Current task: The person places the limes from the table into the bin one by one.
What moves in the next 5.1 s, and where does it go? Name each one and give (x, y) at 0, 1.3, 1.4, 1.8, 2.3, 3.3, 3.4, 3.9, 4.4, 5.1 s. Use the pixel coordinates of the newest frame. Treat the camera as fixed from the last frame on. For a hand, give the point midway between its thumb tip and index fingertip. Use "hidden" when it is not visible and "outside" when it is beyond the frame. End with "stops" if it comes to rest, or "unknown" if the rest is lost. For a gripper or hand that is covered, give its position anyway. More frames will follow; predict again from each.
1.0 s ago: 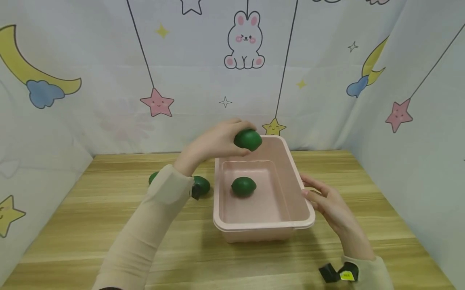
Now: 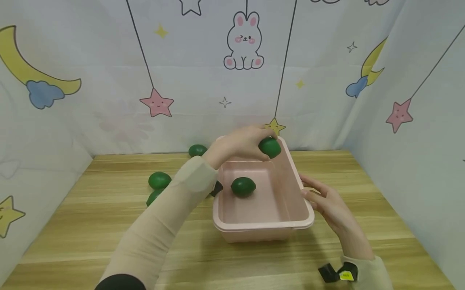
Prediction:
green lime: (270, 147) (278, 165) (278, 164) (256, 188) stops
left hand: (268, 150) (274, 168) (274, 168) (276, 163) (278, 162) (270, 161) (269, 161) (261, 159) (249, 158) (229, 158)

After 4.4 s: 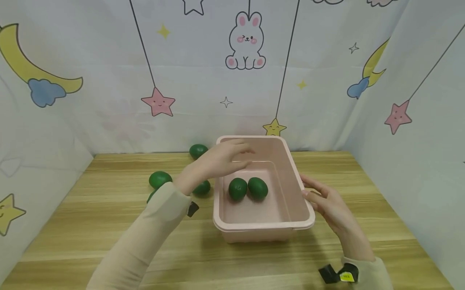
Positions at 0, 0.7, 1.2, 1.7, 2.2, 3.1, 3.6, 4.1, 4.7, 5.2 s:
left hand: (250, 158) (230, 158) (222, 156) (210, 156) (205, 163) (206, 179) (205, 182) stops

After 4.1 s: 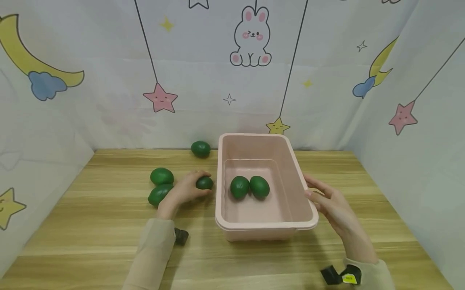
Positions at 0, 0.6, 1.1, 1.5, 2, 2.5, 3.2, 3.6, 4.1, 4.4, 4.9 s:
green lime: (204, 184) (205, 184) (203, 182) (202, 178) (202, 175) (200, 169) (204, 157) (208, 151) (215, 147) (220, 145) (232, 144)
left hand: (208, 182) (208, 182) (207, 180) (205, 176) (206, 173) (204, 167) (208, 156) (212, 152) (220, 147) (224, 146) (236, 146)

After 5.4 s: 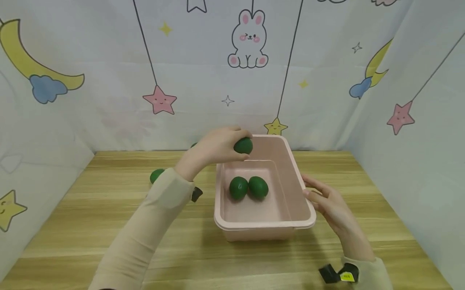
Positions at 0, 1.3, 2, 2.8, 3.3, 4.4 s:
green lime: (243, 146) (268, 159) (275, 166) (268, 215) stops
left hand: (246, 148) (267, 163) (271, 170) (273, 167) (273, 165) (262, 159)

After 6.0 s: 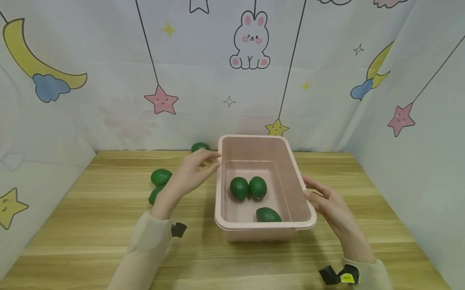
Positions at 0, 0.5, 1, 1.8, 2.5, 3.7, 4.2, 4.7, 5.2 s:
green lime: (155, 196) (155, 196) (155, 196) (155, 196) (162, 192) (164, 194) (163, 193) (165, 191) (169, 183)
left hand: (217, 160) (206, 167) (193, 174) (176, 180) (170, 187) (171, 191) (171, 190) (173, 188) (177, 180)

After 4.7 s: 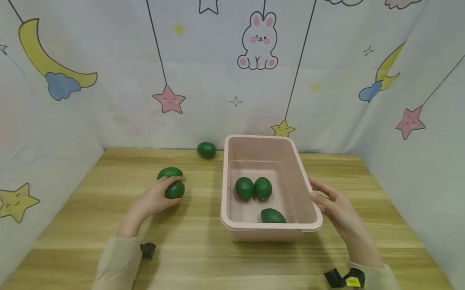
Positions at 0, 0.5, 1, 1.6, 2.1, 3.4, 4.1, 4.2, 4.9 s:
green lime: (174, 190) (178, 181) (187, 172) (197, 164) (206, 159) (234, 141) (246, 136) (248, 137) (263, 149)
left hand: (180, 186) (184, 179) (192, 171) (202, 163) (211, 160) (238, 143) (249, 138) (251, 139) (264, 152)

